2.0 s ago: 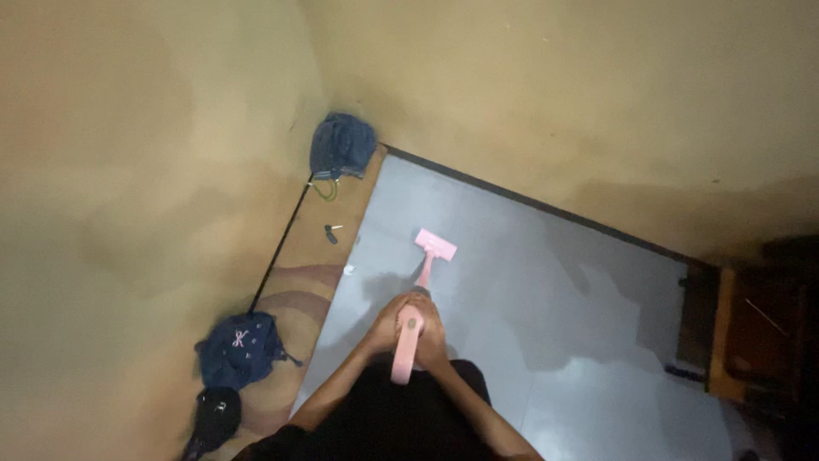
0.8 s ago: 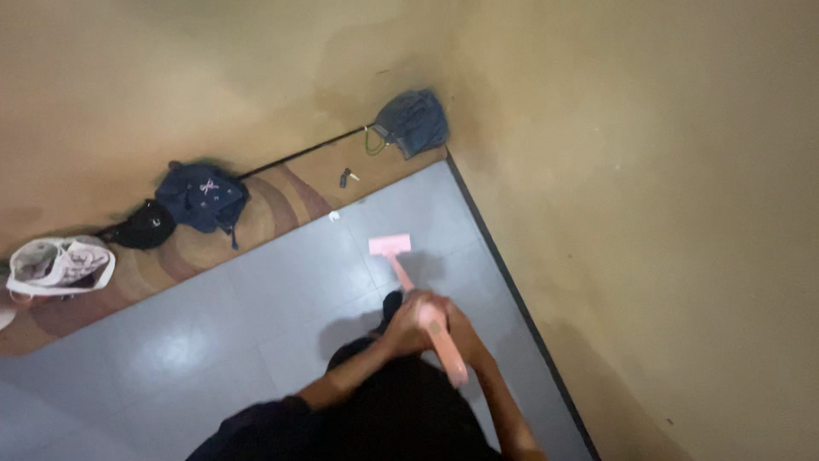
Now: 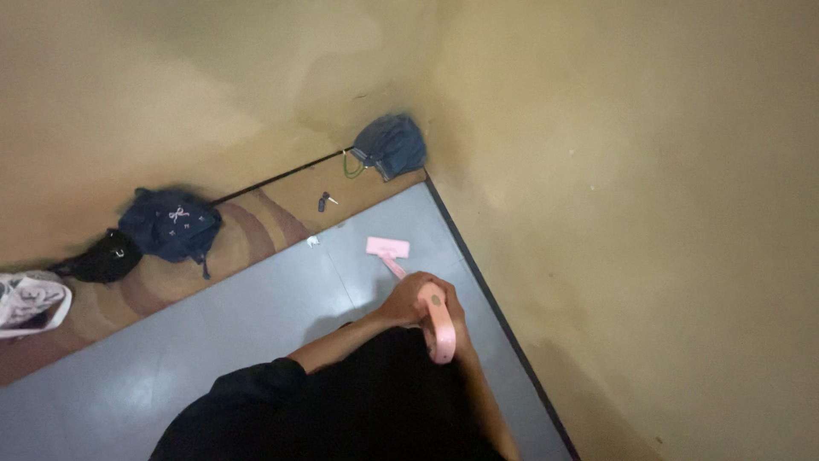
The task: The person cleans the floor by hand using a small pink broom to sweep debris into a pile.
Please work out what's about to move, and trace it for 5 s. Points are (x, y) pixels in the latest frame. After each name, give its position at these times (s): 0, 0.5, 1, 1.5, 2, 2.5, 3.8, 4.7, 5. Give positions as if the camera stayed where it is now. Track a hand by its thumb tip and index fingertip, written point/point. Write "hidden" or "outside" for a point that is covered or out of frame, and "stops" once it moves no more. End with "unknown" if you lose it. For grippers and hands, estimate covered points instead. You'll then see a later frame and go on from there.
pink stick vacuum cleaner: (430, 293) (431, 288) (418, 304) (412, 291) (424, 327) (416, 328) (329, 371) outside outside
left hand: (437, 312)/(438, 287) (440, 311)/(441, 277) (440, 322)/(419, 283) (426, 302)/(408, 269) (435, 340)/(419, 306) (436, 342)/(430, 322) (348, 389)/(328, 354) outside/(221, 452) outside/(195, 440)
right hand: (427, 300)/(433, 279) (426, 292)/(435, 269) (419, 317)/(420, 289) (410, 310)/(414, 278) (423, 349)/(422, 314) (414, 348)/(416, 314) (328, 387)/(331, 358) outside outside/(189, 450)

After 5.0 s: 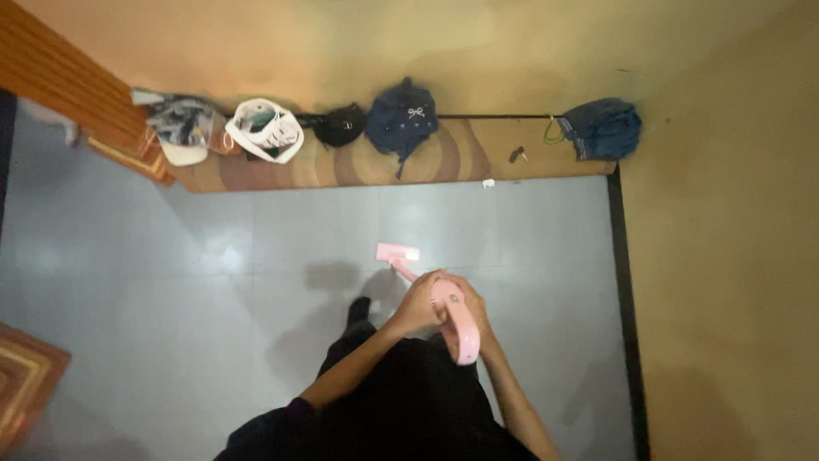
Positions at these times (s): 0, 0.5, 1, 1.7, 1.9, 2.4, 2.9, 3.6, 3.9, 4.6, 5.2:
pink stick vacuum cleaner: (444, 291) (384, 297) (375, 294) (364, 282) (360, 286) (348, 290) (351, 279) (382, 317) (392, 311) (521, 416) (625, 383)
left hand: (449, 312)/(442, 271) (381, 316)/(395, 281) (378, 317)/(380, 276) (376, 293)/(364, 263) (372, 301)/(363, 268) (359, 306)/(352, 277) (359, 293)/(356, 263) (384, 328)/(388, 297) (392, 329)/(399, 294) (517, 433)/(531, 403) (603, 406)/(627, 369)
right hand: (439, 299)/(446, 276) (373, 301)/(393, 283) (360, 303)/(378, 276) (357, 302)/(362, 264) (352, 307)/(358, 272) (334, 306)/(349, 275) (336, 298)/(345, 268) (363, 324)/(391, 306) (374, 321)/(404, 300) (504, 415)/(531, 405) (617, 390)/(637, 382)

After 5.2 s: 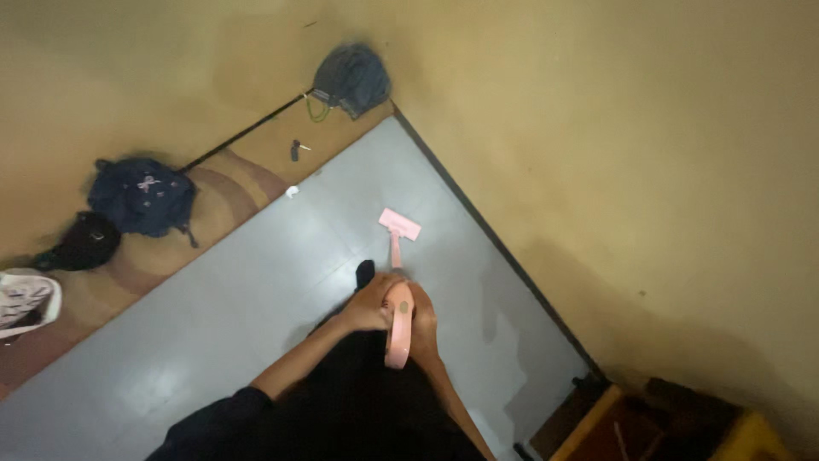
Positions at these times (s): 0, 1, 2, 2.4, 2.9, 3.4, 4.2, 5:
pink stick vacuum cleaner: (401, 295) (468, 221) (462, 182) (441, 265) (381, 265) (303, 280) (257, 394) (203, 450)
left hand: (402, 324)/(404, 280) (483, 240)/(465, 207) (479, 197)/(469, 174) (462, 272)/(438, 254) (423, 281)/(394, 265) (338, 296)/(302, 259) (292, 406)/(262, 373) (236, 450)/(196, 427)
right hand: (386, 309)/(403, 288) (468, 235)/(469, 204) (464, 195)/(455, 167) (441, 263)/(424, 257) (397, 276)/(373, 258) (305, 302)/(290, 267) (248, 414)/(240, 385) outside/(184, 440)

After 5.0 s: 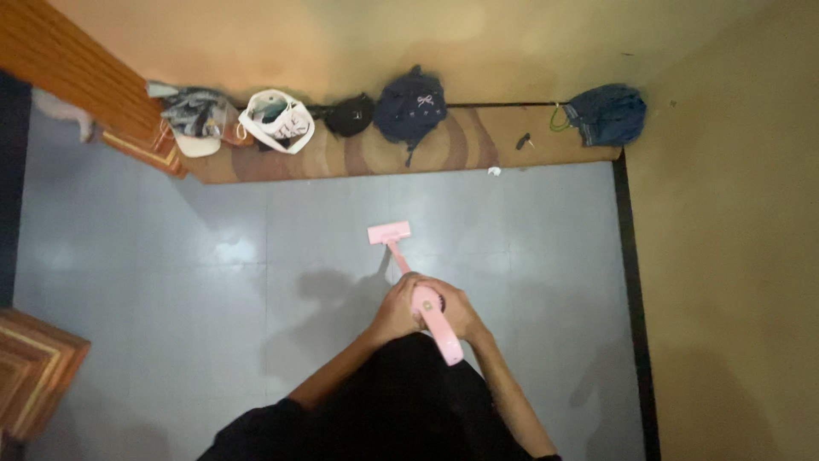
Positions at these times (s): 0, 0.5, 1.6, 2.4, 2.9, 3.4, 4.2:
pink stick vacuum cleaner: (424, 296) (369, 301) (286, 258) (236, 243) (288, 313) (332, 323) (467, 350)
left hand: (434, 314)/(424, 277) (374, 316)/(370, 282) (290, 276)/(290, 241) (243, 258)/(251, 228) (272, 324)/(307, 315) (312, 335)/(350, 323) (450, 364)/(479, 357)
right hand: (417, 313)/(421, 280) (360, 318)/(370, 289) (274, 274)/(285, 243) (212, 251)/(243, 229) (268, 310)/(304, 316) (314, 318)/(346, 330) (457, 339)/(474, 352)

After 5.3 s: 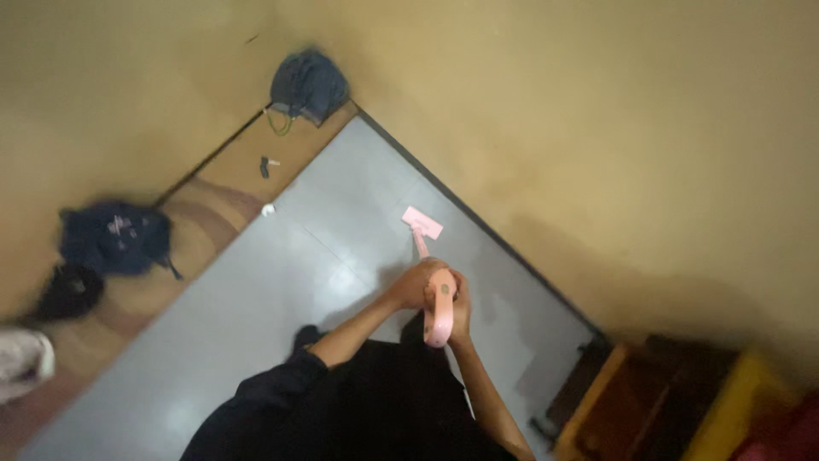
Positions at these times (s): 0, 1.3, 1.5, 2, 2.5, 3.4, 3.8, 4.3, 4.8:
pink stick vacuum cleaner: (442, 279) (455, 190) (450, 164) (448, 215) (448, 207) (436, 261) (387, 246) (395, 282) (373, 355)
left hand: (450, 295)/(451, 275) (477, 197)/(453, 177) (470, 178)/(453, 157) (475, 224)/(438, 204) (469, 212)/(429, 195) (458, 261)/(419, 248) (415, 249)/(390, 233) (417, 283)/(391, 269) (392, 349)/(367, 340)
right hand: (431, 288)/(450, 269) (457, 204)/(449, 177) (453, 183)/(445, 154) (455, 232)/(438, 206) (452, 223)/(433, 200) (444, 277)/(422, 254) (393, 257)/(376, 243) (402, 292)/(384, 279) (381, 370)/(359, 353)

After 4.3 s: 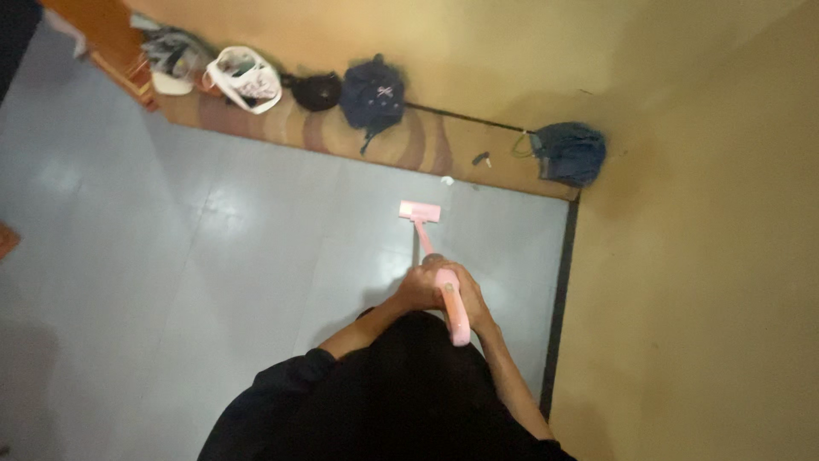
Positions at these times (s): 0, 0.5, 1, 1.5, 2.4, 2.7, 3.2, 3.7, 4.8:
pink stick vacuum cleaner: (445, 278) (377, 291) (337, 215) (322, 168) (411, 219) (426, 217) (387, 229) (377, 234) (426, 330)
left hand: (455, 298)/(454, 268) (390, 305)/(386, 280) (348, 233)/(344, 207) (330, 181)/(338, 165) (325, 206)/(382, 191) (327, 225)/(360, 221) (364, 219)/(396, 209) (359, 250)/(394, 213) (405, 361)/(436, 314)
right hand: (441, 287)/(443, 267) (369, 303)/(373, 277) (328, 229)/(334, 207) (308, 173)/(320, 154) (403, 219)/(434, 216) (434, 210)/(452, 208) (377, 226)/(391, 217) (358, 229)/(383, 217) (405, 335)/(443, 327)

